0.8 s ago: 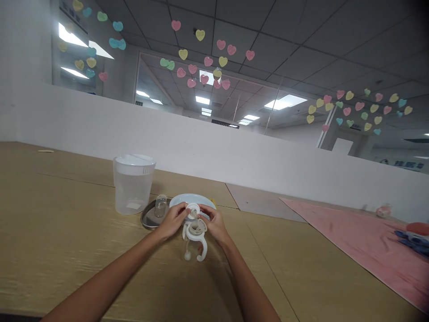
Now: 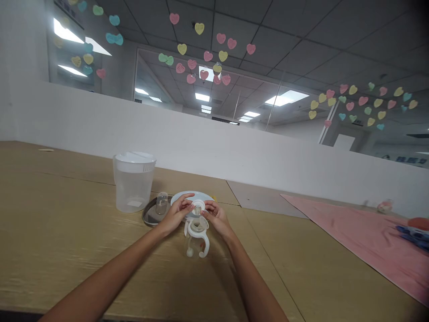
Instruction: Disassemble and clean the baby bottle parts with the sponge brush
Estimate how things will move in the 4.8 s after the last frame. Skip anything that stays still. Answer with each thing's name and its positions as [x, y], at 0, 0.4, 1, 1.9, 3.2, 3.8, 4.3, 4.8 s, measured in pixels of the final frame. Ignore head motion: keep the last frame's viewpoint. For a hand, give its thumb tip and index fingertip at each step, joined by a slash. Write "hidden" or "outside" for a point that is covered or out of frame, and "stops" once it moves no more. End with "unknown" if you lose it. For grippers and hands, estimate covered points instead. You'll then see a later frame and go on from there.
white screw ring with clear nipple: [198, 207] [198, 208] [198, 207] [199, 209] [206, 200] [213, 254] [213, 254] [210, 257]
left hand: [195, 205]/[195, 195] [195, 205]/[196, 195] [196, 206]/[197, 199] [197, 206]/[200, 198] [194, 204]/[195, 197] [204, 228]/[202, 216] [203, 227]/[200, 216] [202, 226]/[197, 217]
right hand: [200, 212]/[202, 205] [202, 212]/[203, 205] [201, 211]/[200, 202] [204, 212]/[203, 203] [211, 203]/[213, 201] [214, 205]/[213, 202] [211, 218]/[214, 225] [215, 240]/[212, 246]

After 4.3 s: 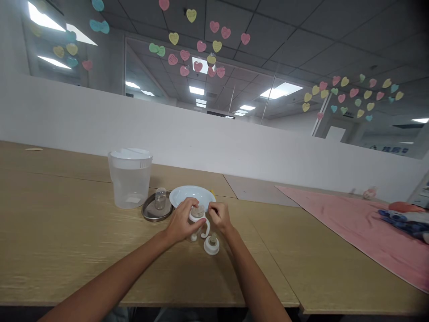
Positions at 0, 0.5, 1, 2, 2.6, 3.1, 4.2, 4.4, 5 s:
white screw ring with clear nipple: [212, 244] [210, 246] [203, 249] [202, 204] [203, 205] [202, 205] [198, 207] [198, 207] [195, 210]
left hand: [203, 219]/[199, 209] [201, 218]/[196, 210] [201, 217]/[198, 208] [196, 210]/[199, 208] [197, 216]/[198, 208] [196, 216]/[196, 208] [194, 210]/[193, 199] [195, 214]/[194, 199] [199, 217]/[194, 196]
right hand: [210, 211]/[212, 217] [214, 231]/[211, 236] [205, 242]/[205, 243] [212, 198]/[207, 198] [210, 198]/[205, 198] [209, 199]/[205, 199] [202, 201]/[198, 194] [200, 202]/[197, 193] [198, 204]/[197, 195]

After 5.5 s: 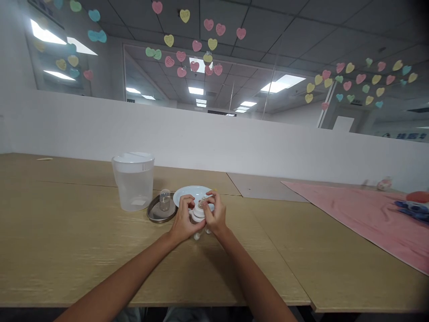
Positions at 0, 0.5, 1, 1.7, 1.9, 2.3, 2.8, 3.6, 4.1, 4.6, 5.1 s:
right hand: [204, 202]/[206, 194] [208, 202]/[207, 199] [210, 204]/[205, 206] [208, 198]/[204, 205] [207, 196]/[200, 201] [207, 195]/[195, 199] [211, 195]/[204, 198] [214, 193]/[205, 196] [211, 194]/[201, 198] [201, 205]/[195, 206] [196, 208]/[195, 201]

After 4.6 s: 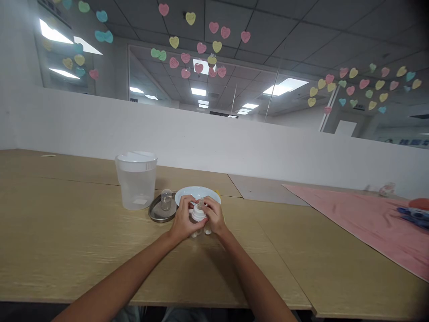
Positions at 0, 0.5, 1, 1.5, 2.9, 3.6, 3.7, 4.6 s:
clear dome bottle cap: [166, 199] [166, 199] [166, 199] [165, 198] [199, 200] [201, 206] stops
left hand: [204, 217]/[197, 202] [201, 217]/[197, 202] [200, 220]/[199, 204] [168, 198]/[168, 191] [194, 207]/[195, 194] [194, 209]/[201, 198] stops
right hand: [202, 206]/[197, 206] [198, 209]/[197, 202] [197, 208]/[201, 209] [196, 209]/[200, 209] [195, 212]/[201, 192] [197, 212]/[200, 194] stops

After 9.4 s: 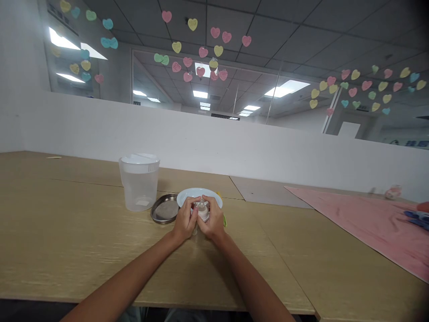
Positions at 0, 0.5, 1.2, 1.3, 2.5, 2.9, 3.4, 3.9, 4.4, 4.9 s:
clear dome bottle cap: [202, 207] [203, 207] [203, 205] [203, 205] [220, 192] [216, 196] [215, 198] [216, 198] [213, 199] [211, 199]
left hand: [196, 208]/[201, 200] [197, 211]/[201, 199] [200, 225]/[197, 216] [201, 225]/[197, 216] [205, 228]/[199, 213] stops
right hand: [198, 212]/[202, 198] [198, 213]/[202, 198] [197, 214]/[202, 198] [197, 214]/[203, 198] [215, 195]/[225, 186] [212, 195]/[215, 192] [212, 195]/[215, 194] [214, 195]/[215, 193] [209, 203]/[216, 193] [208, 201]/[214, 196]

